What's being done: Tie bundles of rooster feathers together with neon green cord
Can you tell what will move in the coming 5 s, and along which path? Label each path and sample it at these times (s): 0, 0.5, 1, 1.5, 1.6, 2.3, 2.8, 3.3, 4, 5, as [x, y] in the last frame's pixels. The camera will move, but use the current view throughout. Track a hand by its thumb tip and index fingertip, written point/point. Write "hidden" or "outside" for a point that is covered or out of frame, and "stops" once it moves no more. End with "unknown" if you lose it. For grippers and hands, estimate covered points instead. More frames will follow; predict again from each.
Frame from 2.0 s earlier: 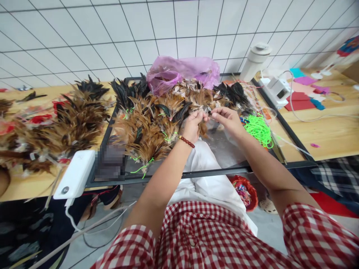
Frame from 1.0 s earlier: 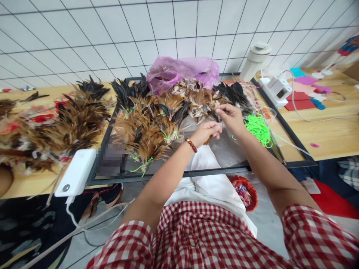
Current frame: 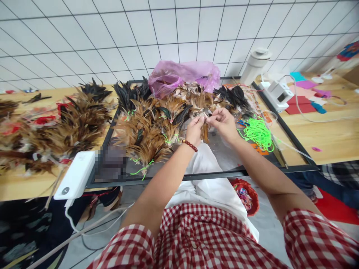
small bundle of brown rooster feathers: [205, 129] [205, 128] [205, 131] [209, 135] [209, 134] [197, 128] [197, 129] [207, 127] [206, 129] [198, 127]
left hand: [206, 114]/[206, 116] [207, 114]/[206, 121] [209, 113]/[207, 122] [219, 118]/[213, 127] [220, 119]/[215, 127] [192, 109]/[194, 117] [193, 109]/[195, 117] [207, 120]/[209, 125] [211, 113]/[208, 123] [190, 107]/[193, 118]
right hand: [205, 119]/[214, 115] [207, 122]/[205, 108] [210, 124]/[202, 112] [213, 120]/[212, 121] [213, 118]/[214, 122] [213, 122]/[214, 121] [220, 117]/[215, 118] [212, 124]/[211, 117] [210, 122]/[201, 113] [210, 116]/[213, 116]

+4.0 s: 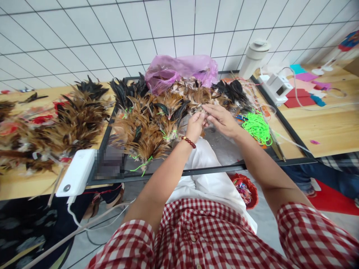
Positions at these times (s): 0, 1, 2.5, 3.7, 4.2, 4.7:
small bundle of brown rooster feathers: [203, 126] [195, 124] [204, 123] [193, 121] [198, 121] [201, 124]
left hand: [208, 109]/[205, 119] [187, 103]/[190, 114] [208, 109]/[206, 119] [185, 102]/[191, 112] [197, 105]/[198, 113] [201, 108]/[203, 112]
right hand: [208, 118]/[198, 109] [208, 112]/[211, 112] [209, 111]/[206, 112] [205, 116]/[202, 117] [202, 112]/[204, 115] [198, 114]/[203, 120]

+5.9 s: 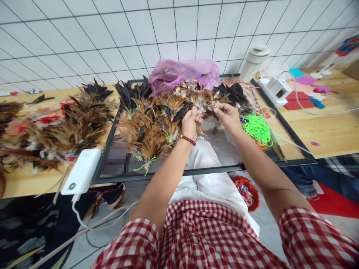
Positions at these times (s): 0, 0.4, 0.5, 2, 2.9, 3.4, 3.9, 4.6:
small bundle of brown rooster feathers: [199, 126] [193, 123] [193, 123] [199, 124] [203, 126] [206, 130] [194, 123] [204, 124]
left hand: [196, 103]/[197, 114] [184, 103]/[188, 113] [184, 103]/[188, 113] [198, 104]/[198, 114] [209, 108]/[206, 118] [216, 112]/[210, 120] [189, 100]/[191, 110] [206, 117]/[207, 122]
right hand: [212, 109]/[212, 110] [201, 113]/[202, 108] [199, 112]/[201, 107] [212, 110]/[215, 108] [210, 116]/[199, 108] [210, 110]/[208, 115] [216, 122]/[211, 120] [210, 119]/[207, 120]

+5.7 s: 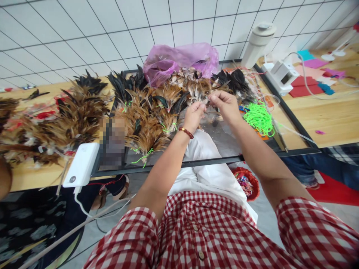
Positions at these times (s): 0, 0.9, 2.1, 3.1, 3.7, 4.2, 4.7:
small bundle of brown rooster feathers: [203, 116] [202, 115] [204, 123] [194, 116] [202, 111] [199, 115] [202, 118]
left hand: [206, 97]/[204, 108] [203, 103]/[202, 110] [214, 103]/[210, 112] [189, 89]/[191, 102] [205, 100]/[204, 108] [202, 100]/[201, 108] [209, 103]/[207, 109]
right hand: [209, 97]/[208, 101] [207, 106]/[204, 98] [209, 105]/[208, 108] [223, 110]/[220, 112] [215, 106]/[212, 108] [208, 106]/[209, 101] [206, 108]/[208, 110]

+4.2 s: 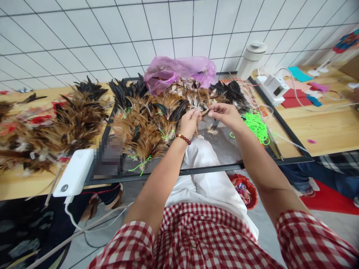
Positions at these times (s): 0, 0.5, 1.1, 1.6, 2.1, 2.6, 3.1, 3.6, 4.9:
small bundle of brown rooster feathers: [198, 123] [201, 126] [200, 129] [206, 130] [202, 127] [205, 126] [200, 125] [202, 127] [206, 126]
length of neon green cord: hidden hidden hidden hidden [246, 116] [242, 112] [222, 122] [210, 120] [210, 118]
left hand: [201, 109]/[200, 117] [208, 112]/[206, 118] [209, 112]/[205, 120] [215, 114]/[212, 120] [205, 106]/[203, 114] [213, 110]/[209, 118] [204, 110]/[204, 118] [207, 105]/[205, 116] [208, 118]/[207, 125]
right hand: [207, 115]/[207, 110] [205, 117]/[207, 119] [206, 112]/[207, 110] [209, 114]/[211, 117] [235, 132]/[236, 134] [243, 107]/[246, 108] [216, 115]/[218, 117] [233, 128]/[230, 129] [217, 117]/[213, 119]

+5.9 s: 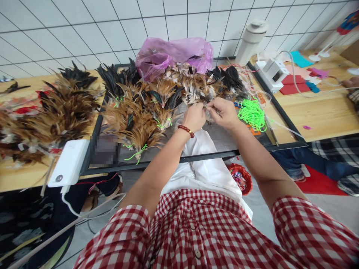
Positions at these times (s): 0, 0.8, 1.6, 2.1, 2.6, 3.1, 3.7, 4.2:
small bundle of brown rooster feathers: [206, 114] [195, 113] [214, 118] [212, 116] [209, 111] [207, 113] [208, 112] [210, 110]
left hand: [206, 110]/[205, 113] [195, 89]/[197, 98] [224, 115]/[212, 122] [218, 106]/[209, 115] [212, 105]/[207, 107] [211, 104]/[208, 108] [206, 101]/[207, 103] [208, 100]/[209, 104]
right hand: [206, 109]/[206, 112] [205, 107]/[208, 112] [209, 108]/[211, 109] [210, 104]/[212, 107] [207, 110]/[208, 102] [208, 110]/[206, 109] [209, 106]/[209, 104] [213, 99]/[215, 105]

